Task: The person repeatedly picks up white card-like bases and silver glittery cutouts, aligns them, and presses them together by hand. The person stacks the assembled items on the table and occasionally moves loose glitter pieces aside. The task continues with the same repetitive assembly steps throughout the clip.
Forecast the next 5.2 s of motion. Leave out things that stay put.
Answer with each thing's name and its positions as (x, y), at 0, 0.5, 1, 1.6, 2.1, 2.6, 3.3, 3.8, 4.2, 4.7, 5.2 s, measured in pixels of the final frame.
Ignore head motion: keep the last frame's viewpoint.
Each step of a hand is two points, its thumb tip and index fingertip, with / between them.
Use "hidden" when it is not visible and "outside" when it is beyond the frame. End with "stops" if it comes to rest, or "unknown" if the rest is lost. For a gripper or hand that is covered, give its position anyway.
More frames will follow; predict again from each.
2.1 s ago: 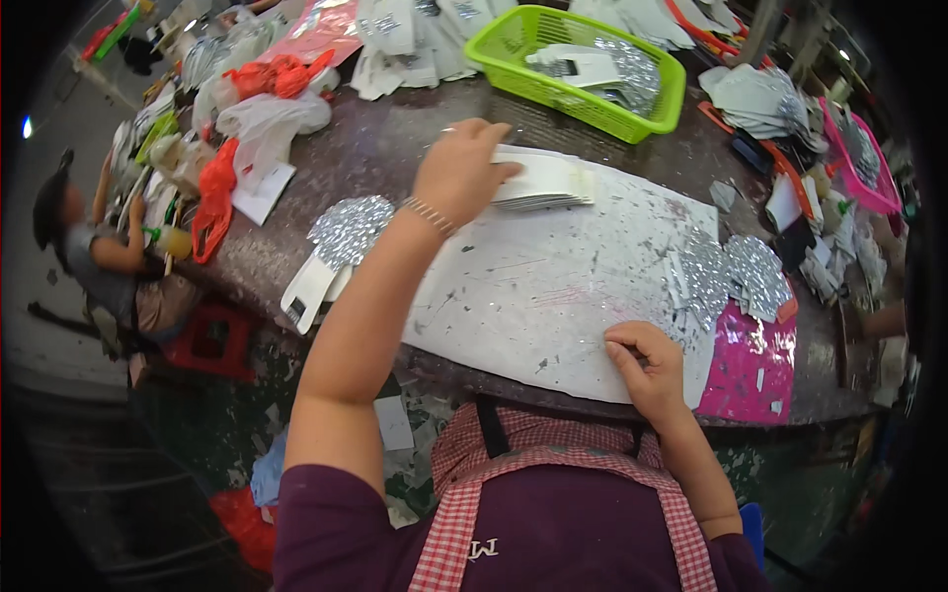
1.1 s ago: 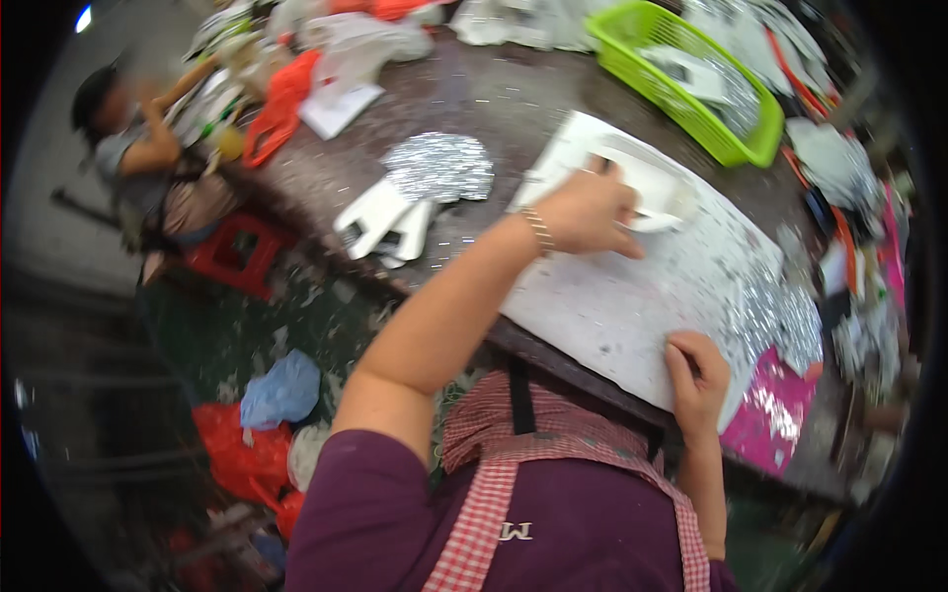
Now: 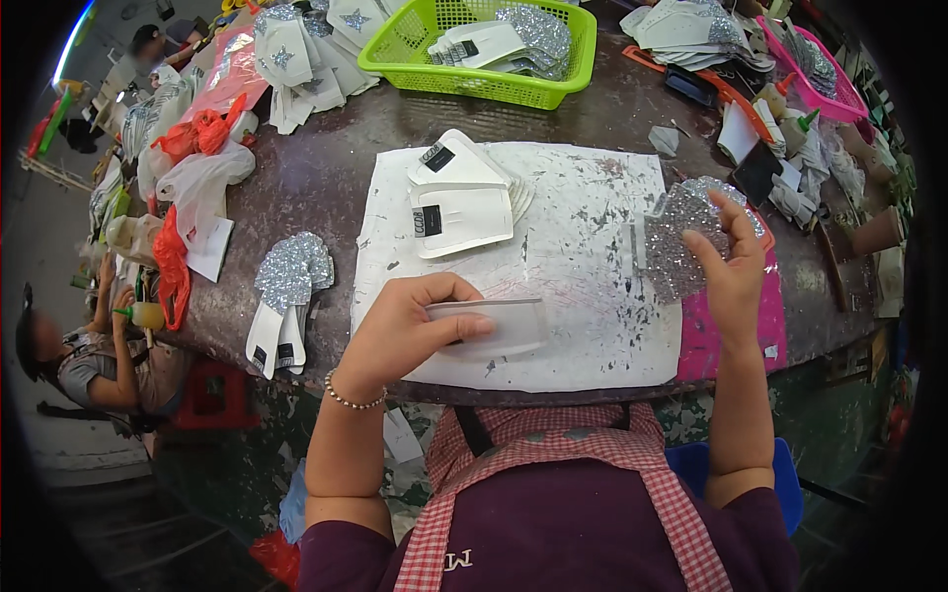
white base piece with black label: (489, 326) (472, 319) (472, 319) (472, 319) (472, 319) (467, 312) (463, 309) (463, 309) (466, 308) (462, 314) (513, 324)
silver glitter cutout: (680, 249) (685, 244) (635, 304) (580, 383) (562, 357) (579, 325) (559, 313) (556, 312) (554, 313) (548, 321) (565, 335)
left hand: (486, 331)/(476, 315) (577, 318)/(577, 290) (603, 283)/(604, 295) (572, 337)/(581, 347) (530, 370)/(525, 356) (491, 355)/(492, 340) (496, 363)/(502, 343) (499, 373)/(503, 338) (513, 390)/(522, 336) (515, 375)/(519, 337) (511, 335)/(512, 314)
right hand: (687, 236)/(702, 200) (695, 238)/(699, 232) (651, 310)/(681, 256) (601, 398)/(615, 391) (589, 361)/(604, 283) (568, 313)/(567, 285) (547, 304)/(548, 284) (544, 303)/(548, 286) (543, 304)/(550, 288) (540, 303)/(557, 291) (551, 342)/(552, 318)

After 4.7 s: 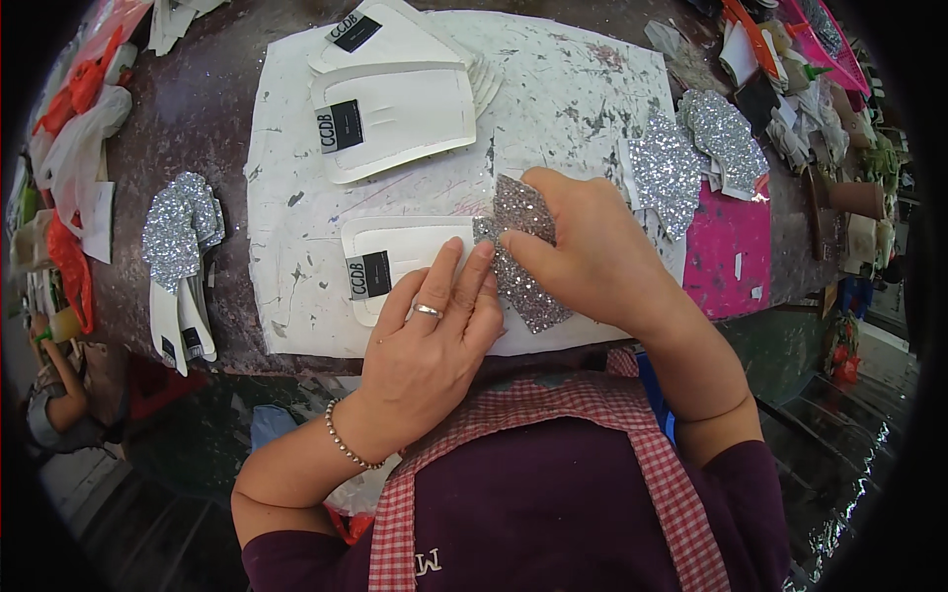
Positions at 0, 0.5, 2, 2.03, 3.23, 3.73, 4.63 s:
white base piece with black label: (403, 258) (481, 277) (179, 319) stops
silver glitter cutout: (523, 255) (552, 281) (181, 225) stops
silver glitter cutout: (665, 175) (665, 175) (665, 175) (665, 175) (628, 271) (527, 365) hidden
left hand: (480, 327)/(484, 278) (481, 290)/(482, 262) (325, 309)/(265, 261) (312, 306)/(250, 270) (547, 266)/(554, 255) (511, 288)/(519, 308) (465, 320)/(476, 295)
right hand: (514, 234)/(534, 215) (543, 304)/(545, 270) (564, 293)/(567, 258) (568, 294)/(573, 259) (644, 277)/(680, 193) (567, 366)/(572, 334) (503, 413)/(513, 397)

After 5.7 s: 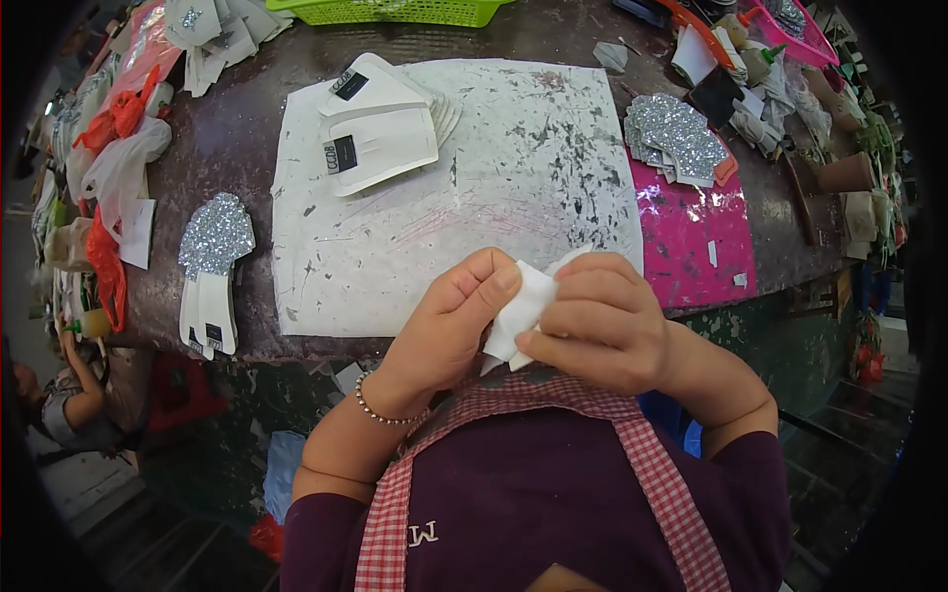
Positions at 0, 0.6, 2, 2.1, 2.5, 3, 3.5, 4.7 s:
silver glitter cutout: (526, 311) (516, 284) (575, 241) (577, 250) (545, 251) (537, 243) (532, 249) (537, 295)
white base piece with black label: (381, 148) (381, 148) (440, 254) (457, 260) (441, 265) (438, 268) (437, 268) (466, 292)
left hand: (508, 263)/(524, 288) (487, 304)/(483, 263) (424, 231)/(406, 224) (435, 246)/(420, 237) (471, 304)/(478, 280) (471, 307)/(480, 285) (471, 308)/(479, 283) (474, 304)/(464, 278)
right hand: (544, 352)/(533, 336) (518, 278)/(518, 215) (571, 236)/(564, 207) (571, 248)/(563, 222) (533, 250)/(530, 234) (526, 242)/(521, 228) (522, 247)/(522, 238) (531, 315)/(528, 293)

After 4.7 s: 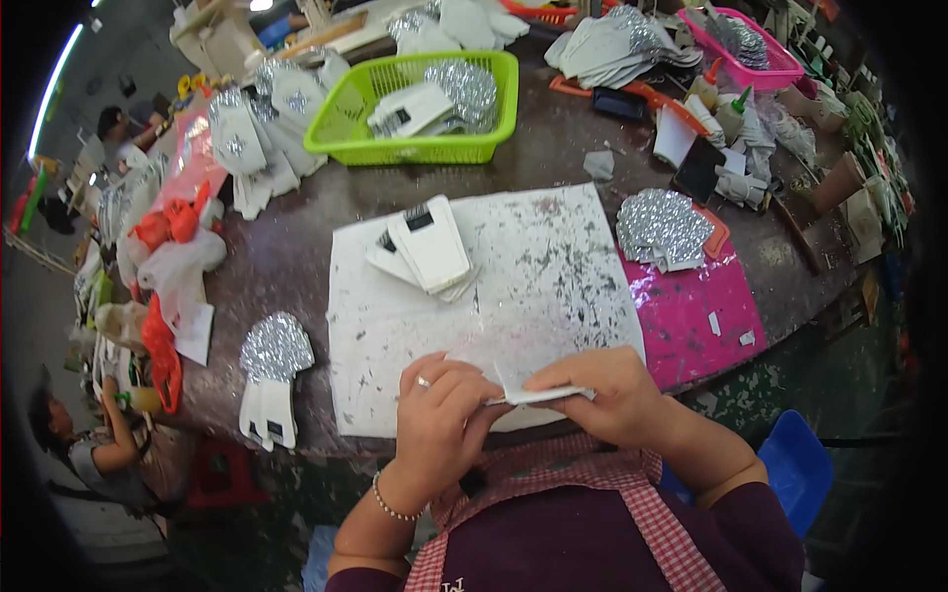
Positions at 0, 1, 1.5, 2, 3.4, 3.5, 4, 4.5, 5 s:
silver glitter cutout: (548, 394) (270, 343) stops
white base piece with black label: (492, 397) (274, 402) stops
stack of silver glitter cutouts: (664, 228) (664, 228) (658, 227) (656, 235) (690, 304) stops
left hand: (500, 406)/(489, 386) (264, 358)/(220, 341) (533, 384)/(534, 353) (526, 378)/(525, 357) (524, 382)/(524, 364) (522, 383)/(522, 365) (519, 379)/(520, 362) (515, 377)/(516, 360) (511, 374)/(512, 358)
right hand: (544, 409)/(539, 393) (551, 373)/(555, 334) (680, 227)/(683, 183) (646, 238)/(653, 179) unknown

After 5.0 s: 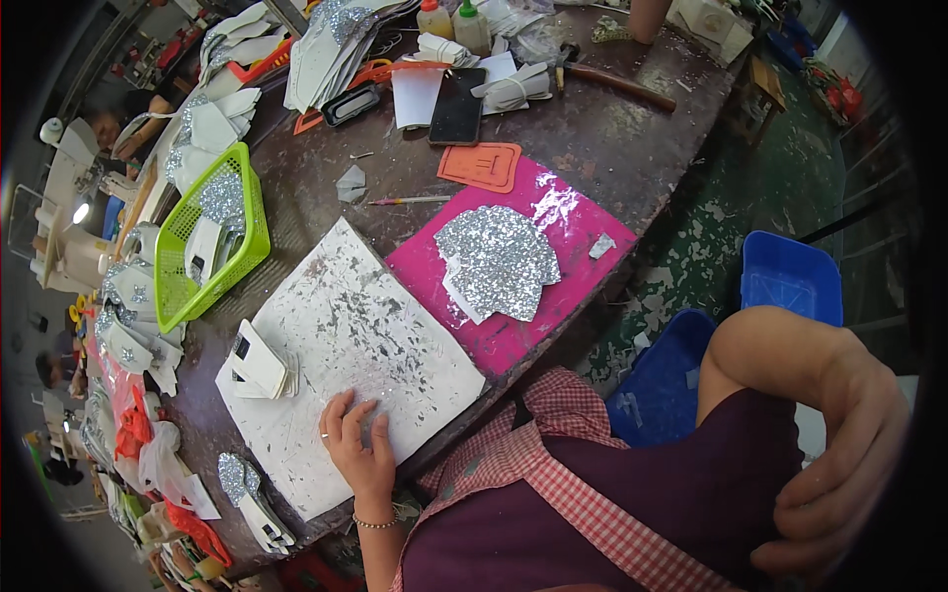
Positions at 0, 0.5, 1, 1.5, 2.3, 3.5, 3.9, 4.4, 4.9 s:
thin pen refill: (410, 200) (410, 200) (410, 200) (311, 271) (282, 270) hidden hidden hidden hidden
left hand: (379, 418)/(370, 407) (362, 425)/(353, 414) (265, 299)/(270, 288) (290, 290)/(295, 292) (289, 316)/(276, 290) (228, 292)/(252, 297) (163, 423)/(185, 395) (299, 461)/(278, 453) (310, 472)/(295, 470)

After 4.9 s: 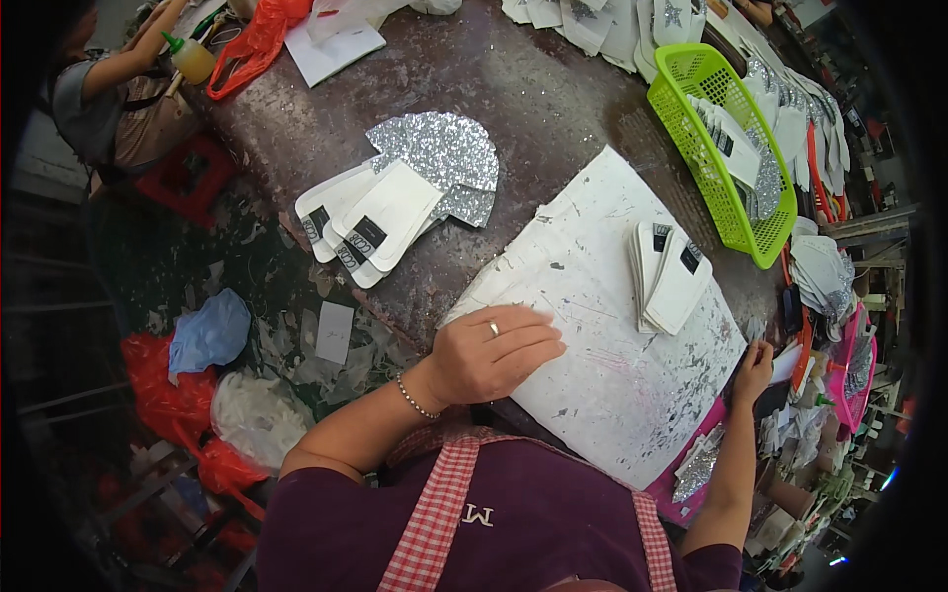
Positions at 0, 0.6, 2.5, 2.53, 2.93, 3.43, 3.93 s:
left hand: (541, 342)/(556, 334) (526, 308)/(533, 292) (469, 253)/(470, 240) (470, 252)/(470, 240) (480, 263)/(479, 251) (479, 269)/(485, 258) (506, 280)/(508, 270)
right hand: (756, 343)/(757, 346) (749, 343)/(752, 345) (741, 320)/(744, 320) (741, 320)/(744, 320) (734, 322)/(738, 317) (703, 263)/(698, 262) (705, 458)/(731, 432)

